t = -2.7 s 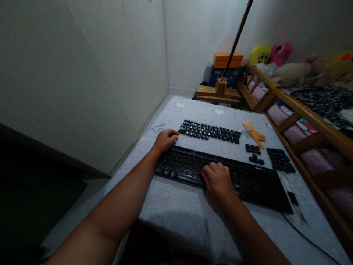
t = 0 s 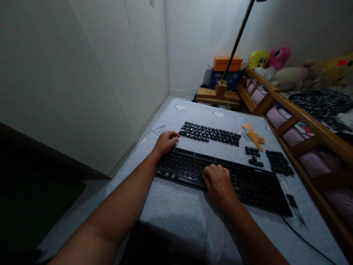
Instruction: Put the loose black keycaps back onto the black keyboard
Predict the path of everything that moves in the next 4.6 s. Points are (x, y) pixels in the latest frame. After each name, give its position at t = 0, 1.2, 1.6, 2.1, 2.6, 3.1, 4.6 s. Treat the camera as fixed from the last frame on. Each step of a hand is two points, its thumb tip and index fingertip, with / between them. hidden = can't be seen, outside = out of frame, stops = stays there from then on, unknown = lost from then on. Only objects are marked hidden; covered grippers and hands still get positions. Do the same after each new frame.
black keycap: (207, 141) (207, 139) (209, 140) (205, 172) (201, 176) stops
right hand: (205, 175)/(202, 178) (209, 141)/(207, 138) (210, 142)/(208, 140) (207, 175)/(204, 172) (202, 179)/(198, 178) stops

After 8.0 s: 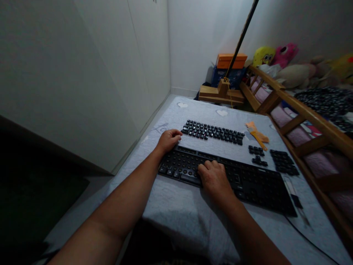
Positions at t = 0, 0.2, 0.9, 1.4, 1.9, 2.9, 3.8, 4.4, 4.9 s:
right hand: (200, 172)/(199, 175) (201, 172)/(199, 175) (200, 172)/(199, 174) (201, 172)/(199, 175) (206, 169)/(204, 171) (209, 139)/(206, 136) (207, 139)/(206, 138) (208, 142)/(206, 141) (208, 143)/(206, 142)

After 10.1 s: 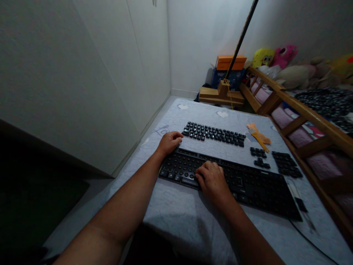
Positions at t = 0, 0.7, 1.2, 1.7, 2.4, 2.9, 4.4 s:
right hand: (197, 174)/(195, 176) (197, 174)/(195, 176) (197, 174)/(195, 176) (197, 174)/(195, 176) (197, 174)/(195, 176) (199, 173)/(198, 175) (204, 140)/(203, 138)

